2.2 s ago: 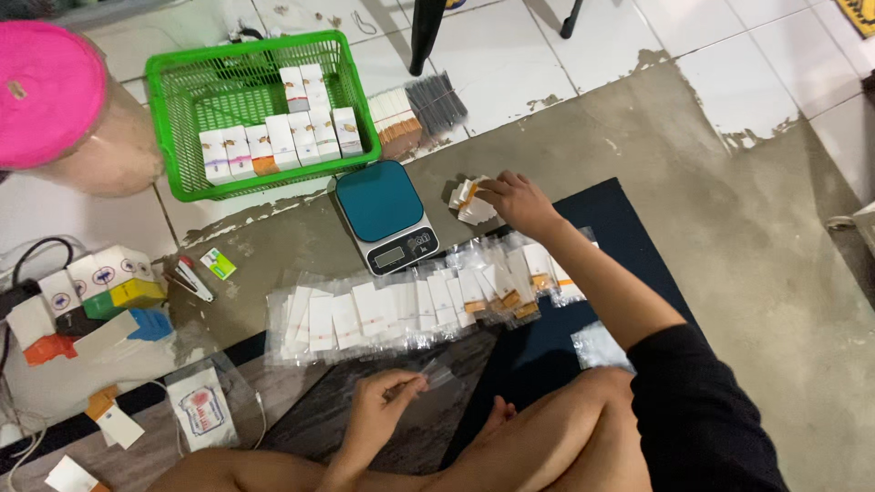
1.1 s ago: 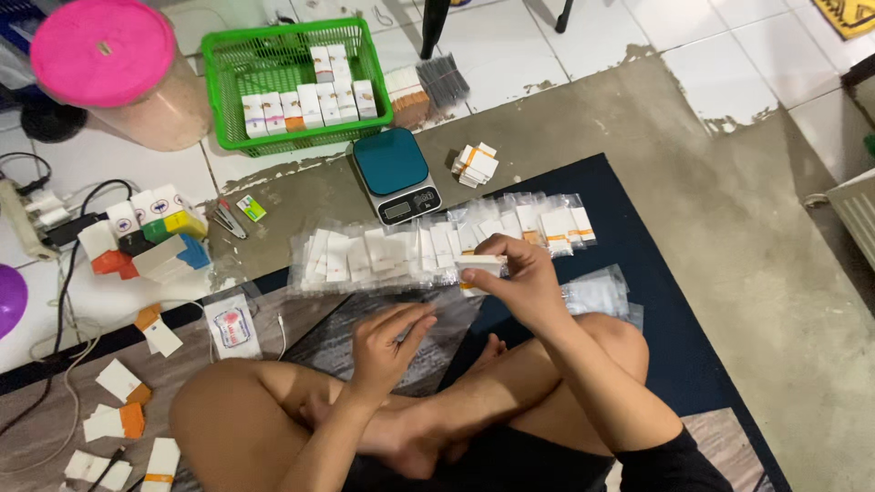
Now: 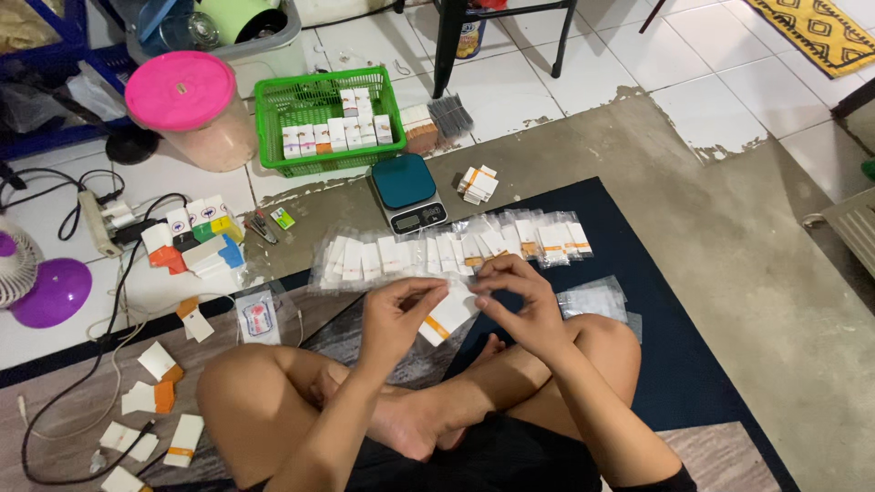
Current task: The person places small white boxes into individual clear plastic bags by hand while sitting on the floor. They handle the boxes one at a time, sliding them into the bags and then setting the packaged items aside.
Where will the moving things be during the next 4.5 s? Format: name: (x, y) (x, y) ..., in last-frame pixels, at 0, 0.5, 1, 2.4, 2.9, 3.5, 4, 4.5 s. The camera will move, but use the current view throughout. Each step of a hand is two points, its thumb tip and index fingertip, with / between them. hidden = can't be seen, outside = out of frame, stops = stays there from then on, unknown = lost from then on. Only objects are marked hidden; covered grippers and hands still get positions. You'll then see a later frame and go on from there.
white box with orange stripe: (446, 317) (461, 298) (467, 305) (613, 259) (573, 242) (586, 248) stops
clear plastic bag: (450, 307) (461, 292) (472, 303) (608, 254) (570, 237) (584, 244) stops
white box with orange stripe: (480, 182) (480, 182) (480, 182) (480, 182) (480, 182) (471, 189) (457, 217) (432, 326)
left hand: (447, 286)/(447, 282) (456, 308)/(449, 275) (467, 331)/(455, 280) (544, 376)/(543, 335) (542, 379)/(538, 334) (532, 368)/(533, 328) (537, 370)/(529, 331) (427, 333)/(426, 326)
right hand: (472, 296)/(471, 289) (484, 301)/(483, 272) (489, 307)/(484, 281) (620, 262)/(619, 259) (586, 251)/(586, 244) (477, 197)/(477, 181) (465, 227)/(464, 218) (439, 331)/(438, 324)

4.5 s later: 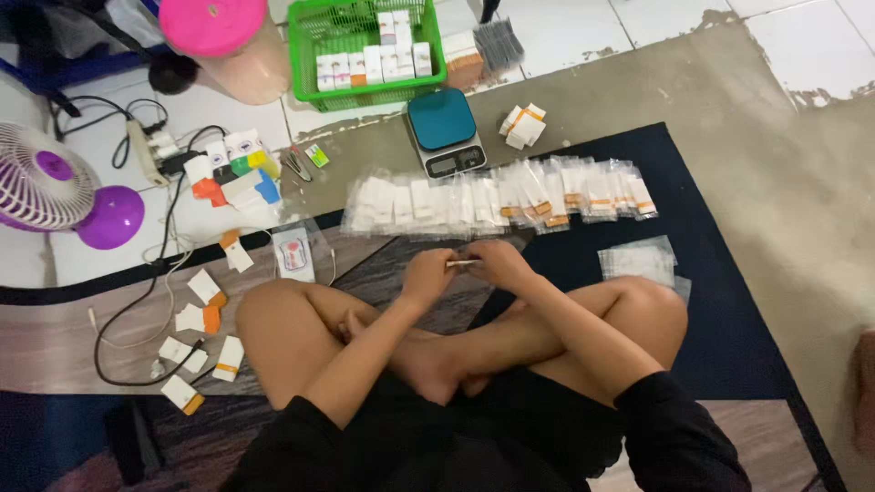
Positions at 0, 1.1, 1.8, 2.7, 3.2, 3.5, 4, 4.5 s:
white box with orange stripe: (463, 262) (457, 260) (480, 249) (501, 226) (509, 226) stops
black smartphone: (133, 440) (133, 440) hidden hidden hidden (94, 345) (241, 171) (263, 175)
right hand: (471, 268)/(469, 262) (469, 266)/(467, 259) (487, 248)/(489, 241) (508, 227)/(530, 231) (518, 228)/(521, 226) stops

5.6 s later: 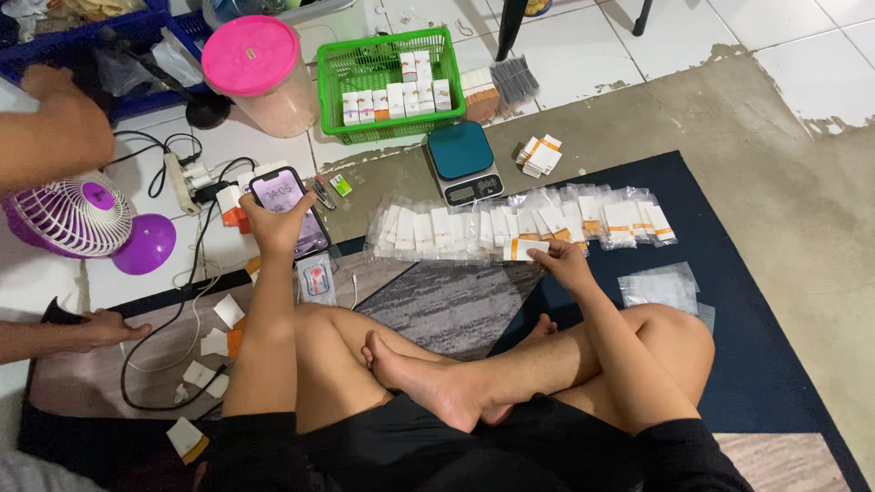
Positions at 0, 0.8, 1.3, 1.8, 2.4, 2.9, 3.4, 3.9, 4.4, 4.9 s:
white box with orange stripe: (526, 250) (526, 251) (632, 211) (738, 333) (745, 346) (751, 350) (751, 348) (679, 271) (615, 267) (558, 275)
black smartphone: (288, 212) (292, 214) (249, 270) hidden hidden hidden hidden hidden (239, 365) (239, 365)
clear plastic bag: hidden hidden hidden hidden hidden (684, 317) (692, 250) (591, 254) (545, 253) (542, 281)
left hand: (317, 195)/(266, 192) (316, 198)/(268, 193) (274, 253)/(239, 246) (245, 291)/(216, 290) (651, 289)/(644, 285) (679, 322)/(689, 305) (679, 246)/(686, 249) (588, 254)/(586, 243) (539, 259)/(533, 248) (540, 275)/(542, 272)
right hand: (532, 252)/(536, 252) (531, 253)/(536, 254) (633, 224)/(634, 228) (736, 336)/(740, 340) (741, 354)/(748, 355) (742, 356)/(751, 357) (746, 356)/(752, 358) (674, 276)/(687, 273) (616, 267)/(612, 262) (566, 275)/(562, 258)

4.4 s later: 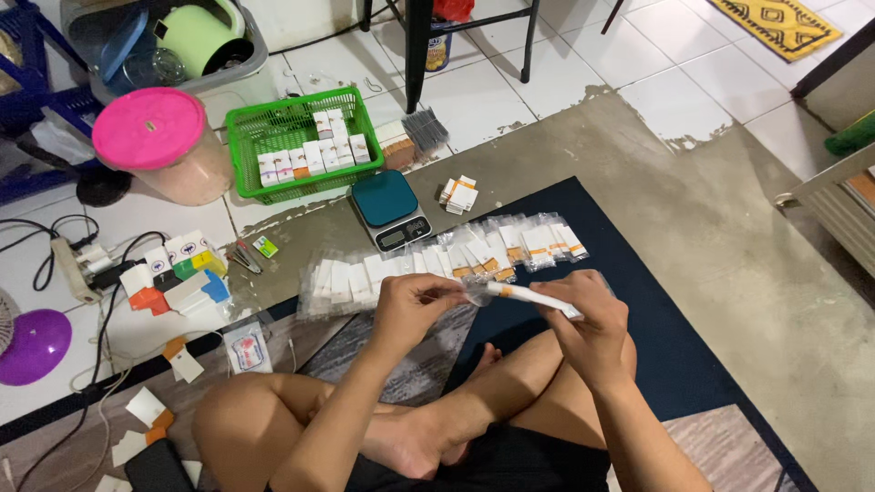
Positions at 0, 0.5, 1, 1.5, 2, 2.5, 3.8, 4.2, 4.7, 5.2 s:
white box with orange stripe: (530, 297) (485, 310) (477, 307) (467, 328) (488, 324) (499, 341) (567, 239) stops
clear plastic bag: (472, 291) (473, 318) (478, 304) (473, 319) (490, 318) (502, 336) (565, 234) stops
clear plastic bag: hidden hidden hidden hidden hidden hidden hidden (603, 318) (628, 327) (475, 344)
left hand: (468, 297)/(461, 287) (471, 312)/(473, 309) (469, 295)/(475, 304) (483, 287)/(485, 292) (471, 324)/(468, 319) (488, 336)/(484, 325) (555, 355)/(551, 323) (554, 353)/(551, 325) (538, 351)/(539, 337) (474, 345)/(475, 341)
right hand: (533, 296)/(528, 292) (494, 308)/(488, 293) (495, 294)/(500, 281) (485, 318)/(484, 308) (501, 324)/(494, 296) (509, 332)/(499, 319) (572, 247)/(579, 232) (599, 321)/(625, 309) (646, 325)/(653, 319) (483, 337)/(486, 310)

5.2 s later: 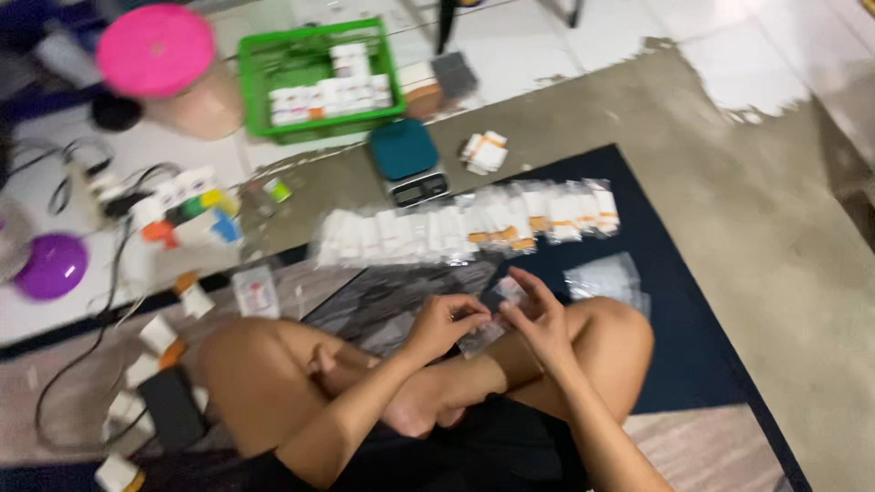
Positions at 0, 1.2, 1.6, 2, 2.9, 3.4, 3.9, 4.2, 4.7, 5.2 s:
clear plastic bag: (492, 314) (441, 278) (431, 278) (437, 281) (429, 276) (472, 292) (505, 277) (512, 273) (507, 267) (510, 260)
white box with orange stripe: (487, 152) (487, 152) (487, 152) (483, 154) (518, 232) (536, 238) (607, 232) (586, 253) (560, 256) (531, 251)
left hand: (491, 316)/(492, 312) (429, 278)/(430, 273) (422, 270)/(425, 274) (427, 273)/(428, 278) (425, 268)/(430, 271) (477, 260)/(484, 263) (500, 271)/(504, 261) (500, 276)/(500, 265) (508, 276)/(507, 264) (500, 263)/(495, 250)
right hand: (501, 308)/(508, 280) (439, 268)/(440, 272) (495, 161)/(485, 154) (498, 158)/(480, 145) (508, 227)/(514, 228) (515, 234)/(533, 231) (581, 218)/(603, 225) (552, 241)/(575, 236) (527, 247)/(551, 250) (537, 238)/(551, 219)

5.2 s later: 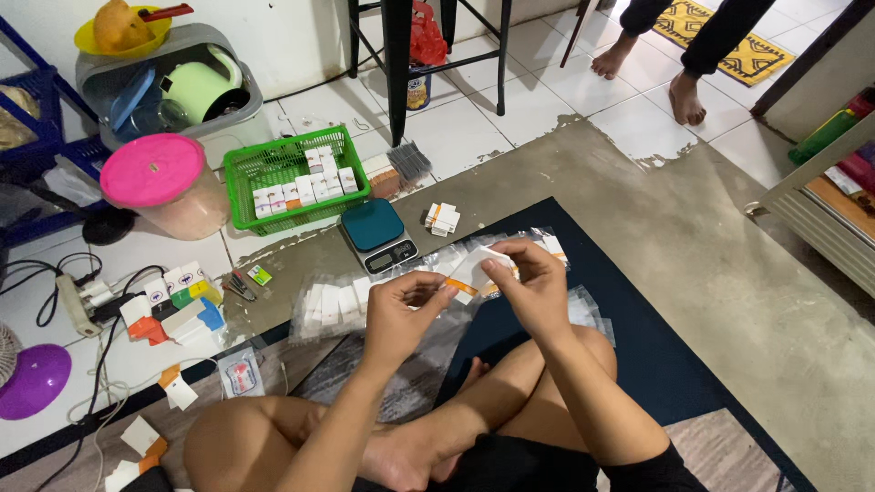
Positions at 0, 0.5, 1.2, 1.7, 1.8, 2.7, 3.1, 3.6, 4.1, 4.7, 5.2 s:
clear plastic bag: (462, 284) (460, 293) (494, 307) (558, 277) (575, 261) (552, 249) stops
white box with orange stripe: (476, 273) (459, 299) (492, 311) (558, 280) (576, 267) (554, 253) stops
clear plastic bag: hidden hidden hidden hidden hidden (581, 316) (613, 349) (497, 334) (445, 354) (415, 329) (410, 326)
left hand: (455, 289)/(450, 280) (458, 283)/(455, 275) (484, 313)/(479, 299) (533, 365)/(522, 332) (536, 376)/(526, 343) (533, 368)/(526, 335) (533, 370)/(526, 340) (508, 350)/(502, 328) (427, 352)/(428, 367) (402, 328)/(408, 330) (399, 323)/(405, 325)
right hand: (481, 264)/(489, 248) (473, 276)/(476, 268) (486, 313)/(490, 307) (560, 278)/(561, 271) (577, 267)/(577, 260) (590, 322)/(609, 307) (624, 345)/(628, 345) (500, 342)/(505, 309) (467, 335)/(469, 340) (422, 317)/(420, 319) (446, 218)/(446, 205)

